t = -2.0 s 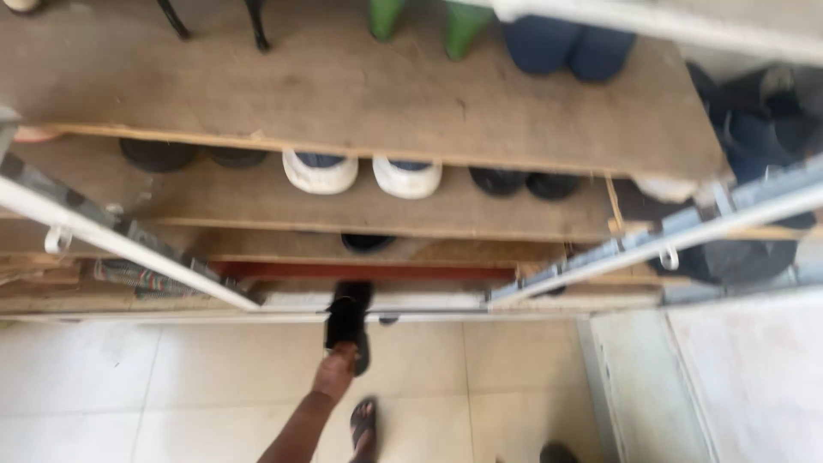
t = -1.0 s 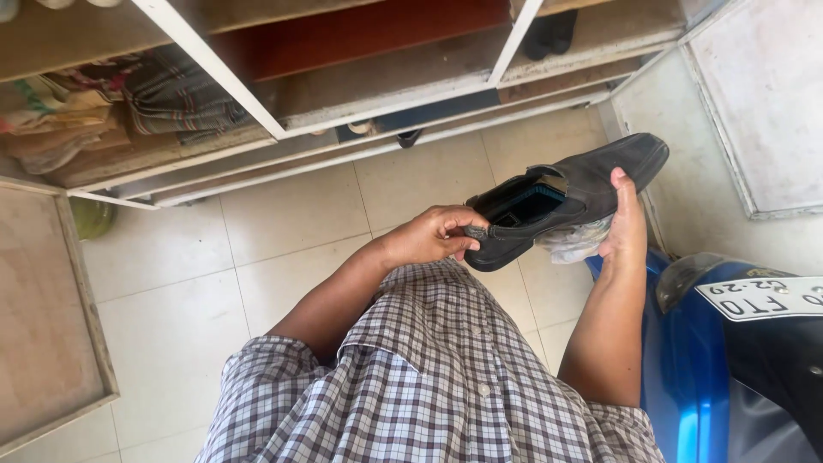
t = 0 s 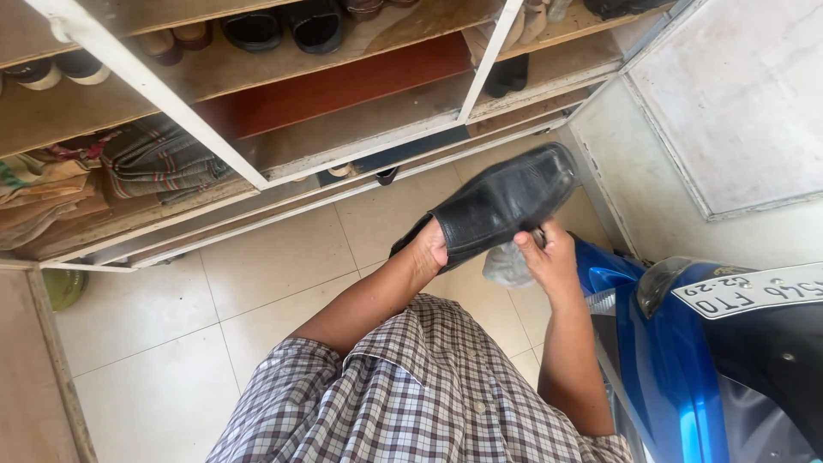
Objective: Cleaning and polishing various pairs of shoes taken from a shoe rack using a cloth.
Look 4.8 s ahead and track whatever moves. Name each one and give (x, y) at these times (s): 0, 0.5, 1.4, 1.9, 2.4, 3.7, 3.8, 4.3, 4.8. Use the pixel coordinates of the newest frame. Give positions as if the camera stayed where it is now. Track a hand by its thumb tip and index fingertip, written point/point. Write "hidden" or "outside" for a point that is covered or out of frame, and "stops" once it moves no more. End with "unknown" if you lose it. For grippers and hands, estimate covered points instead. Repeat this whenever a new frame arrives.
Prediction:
black leather loafer: (491, 208) (436, 222) (434, 241) (428, 243) (437, 231) (443, 225) (449, 224) (459, 234) (453, 218)
white and yellow cloth: (509, 264) (489, 211) (465, 232) (462, 233) (464, 249) (507, 187) (539, 193) (520, 181) (531, 152)
left hand: (481, 199)/(499, 196) (497, 209)/(502, 197) (474, 222)/(492, 216) (482, 232)/(489, 216) (485, 231)/(492, 217) (457, 222)/(478, 205) (458, 220)/(480, 204) (497, 231)/(504, 203) (479, 218)/(479, 191)
right hand: (522, 229)/(529, 218) (534, 212)/(535, 186) (480, 233)/(482, 221) (469, 240)/(470, 230) (473, 261)/(471, 250) (501, 187)/(512, 180) (533, 183)/(547, 176) (523, 177)/(537, 165) (520, 153)/(537, 139)

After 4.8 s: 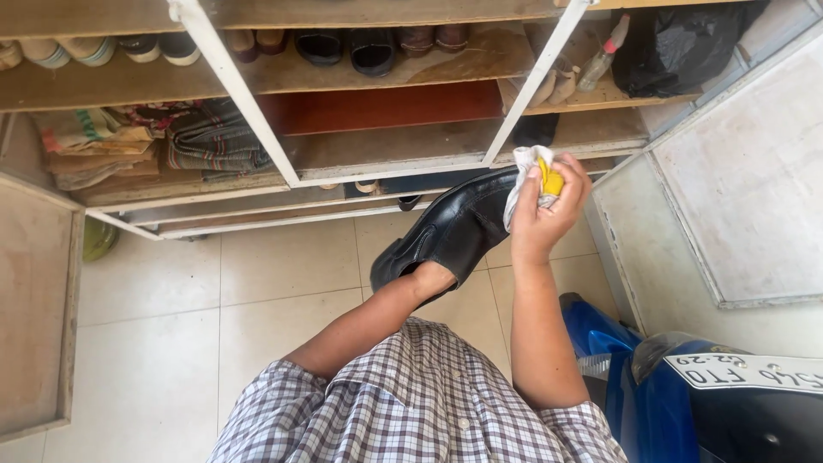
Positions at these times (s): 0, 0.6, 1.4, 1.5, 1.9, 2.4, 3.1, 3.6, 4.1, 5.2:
black leather loafer: (457, 231) (449, 226) (451, 224) (452, 217) (479, 182) (466, 174) (485, 236) (480, 245) (497, 240) (506, 131)
white and yellow cloth: (534, 180) (518, 197) (498, 196) (492, 207) (461, 232) (444, 237) (543, 169) (523, 179) (565, 171) (543, 131)
left hand: (481, 236)/(487, 212) (477, 234)/(478, 209) (476, 230)/(482, 204) (477, 229)/(484, 206) (473, 192)/(493, 191) (452, 178)/(481, 189) (489, 242)/(496, 246) (494, 248)/(496, 242) (508, 234)/(510, 228) (517, 118)/(545, 109)
right hand: (523, 179)/(541, 168) (496, 240)/(483, 228) (490, 196)/(488, 184) (487, 207)/(486, 202) (461, 232)/(462, 215) (432, 256)/(438, 232) (523, 140)/(517, 139) (521, 168)/(529, 164) (568, 153)/(582, 140) (531, 124)/(594, 82)

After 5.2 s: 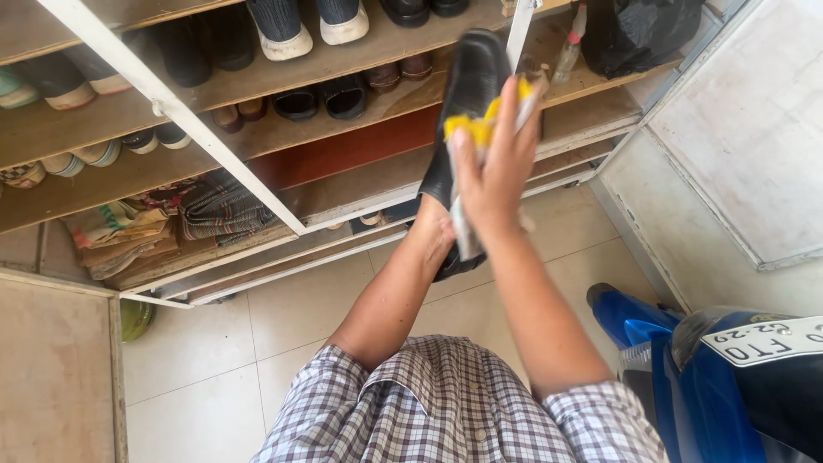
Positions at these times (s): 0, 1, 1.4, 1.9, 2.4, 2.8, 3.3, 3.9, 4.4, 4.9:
black leather loafer: (453, 148) (428, 148) (432, 174) (408, 219) (395, 236) (399, 236) (399, 231) (408, 208) (459, 181) (473, 215)
white and yellow cloth: (478, 141) (513, 225) (537, 213) (542, 173) (510, 198) (484, 220) (500, 220) (543, 215) (486, 236) (606, 262)
left hand: (456, 135)/(484, 120) (438, 140)/(456, 126) (443, 167)/(491, 157) (463, 191)/(496, 178) (473, 215)/(490, 196) (475, 226)/(488, 213) (494, 244)/(492, 219) (490, 235)/(498, 231) (408, 165)/(462, 155) (416, 139)/(458, 135)
right hand: (465, 139)/(510, 89) (531, 223)/(520, 183) (569, 201)/(547, 174) (550, 170)/(523, 162) (517, 204)/(526, 179) (494, 237)/(484, 208) (499, 225)/(498, 208) (534, 221)/(542, 203) (489, 241)/(505, 214) (585, 246)/(639, 210)

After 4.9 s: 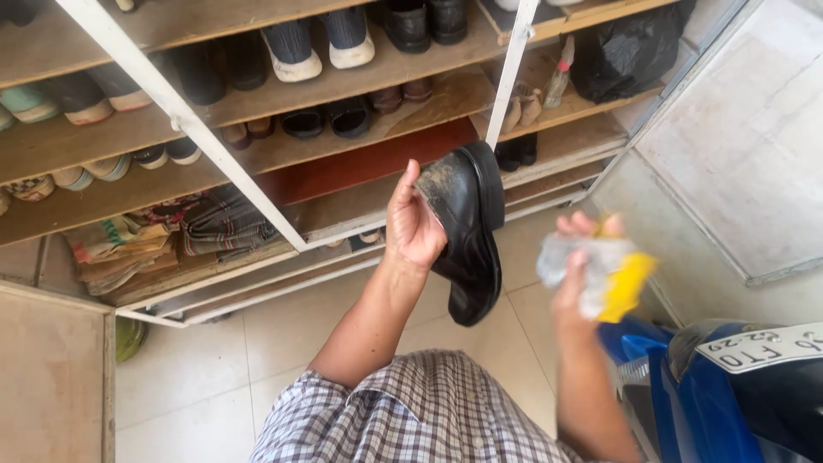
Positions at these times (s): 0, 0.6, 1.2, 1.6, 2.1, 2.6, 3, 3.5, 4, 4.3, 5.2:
black leather loafer: (468, 231) (490, 199) (465, 293) (497, 215) (479, 235) (482, 240) (496, 256) (516, 215) (554, 217) (550, 203) (454, 255)
white and yellow cloth: (594, 273) (475, 266) (492, 225) (503, 255) (526, 250) (514, 223) (531, 218) (549, 242) (569, 268) (542, 276) (481, 259)
left hand: (413, 162)/(452, 157) (468, 190)/(500, 184) (442, 178)/(505, 196) (432, 188)/(513, 201) (450, 224)/(509, 220) (490, 220)/(503, 225) (495, 230)/(501, 235) (502, 298)/(505, 301) (484, 318)/(476, 278) (500, 297)/(492, 254) (474, 286)/(482, 261)
right hand: (574, 257)/(622, 223) (465, 250)/(491, 204) (496, 223)/(521, 174) (499, 248)/(524, 212) (558, 199)/(556, 179) (513, 216)/(520, 202) (520, 218)/(513, 217) (557, 249)/(513, 243) (549, 266)/(533, 240) (510, 274)/(516, 246) (486, 250)/(496, 221)

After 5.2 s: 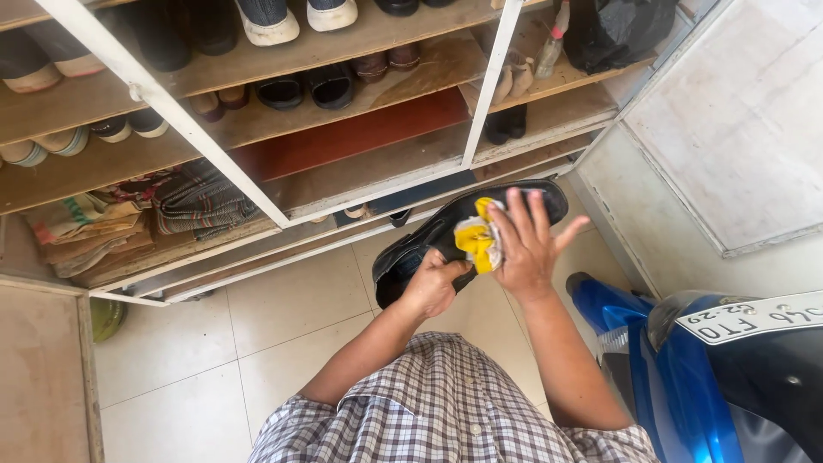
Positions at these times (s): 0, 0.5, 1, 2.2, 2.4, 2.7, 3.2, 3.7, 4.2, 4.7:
black leather loafer: (450, 234) (478, 250) (462, 230) (479, 173) (490, 146) (487, 103) (564, 84) outside outside hidden
white and yellow cloth: (480, 239) (560, 226) (576, 213) (554, 168) (536, 139) (517, 159) (512, 93) (612, 202) (636, 235) (640, 196)
left hand: (470, 266)/(479, 241) (470, 270)/(473, 254) (441, 229)/(460, 221) (487, 165)/(503, 154) (499, 138)/(518, 131) (506, 102)/(529, 100) (579, 76)/(599, 81) outside outside unknown
right hand: (485, 229)/(496, 200) (575, 199)/(558, 185) (597, 208)/(581, 165) (546, 175)/(558, 137) (535, 129)/(524, 116) (523, 112)/(501, 116) (544, 91)/(526, 87) (621, 184)/(610, 185) (640, 213)/(628, 213) (646, 177)/(635, 182)

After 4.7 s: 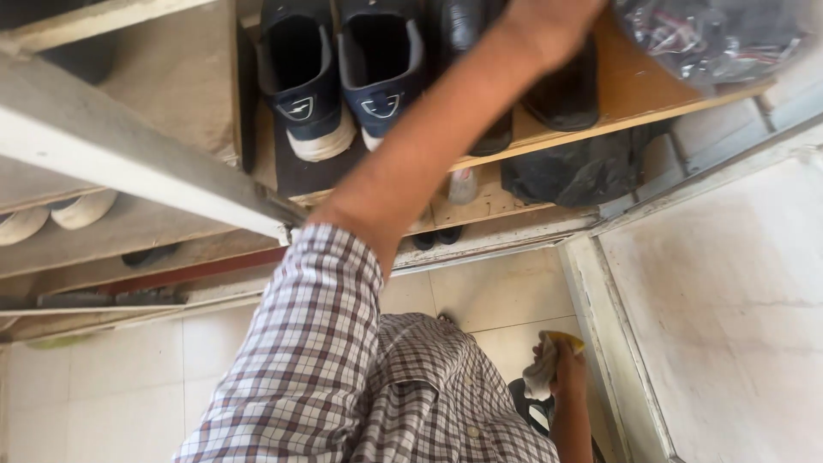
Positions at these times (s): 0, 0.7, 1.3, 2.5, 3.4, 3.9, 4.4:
white and yellow cloth: (547, 360) (449, 336) (397, 374) (427, 260) (430, 234) (449, 283) (393, 417)
beige strappy sandal: (406, 205) (406, 205) hidden (425, 193) (426, 190) (435, 224) (381, 303)
right hand: (562, 338)/(551, 334) (437, 315)/(437, 315) (379, 361)/(390, 345) (420, 251)/(432, 207) (423, 221)/(436, 196) (445, 270)/(460, 256) (405, 414)/(405, 393)

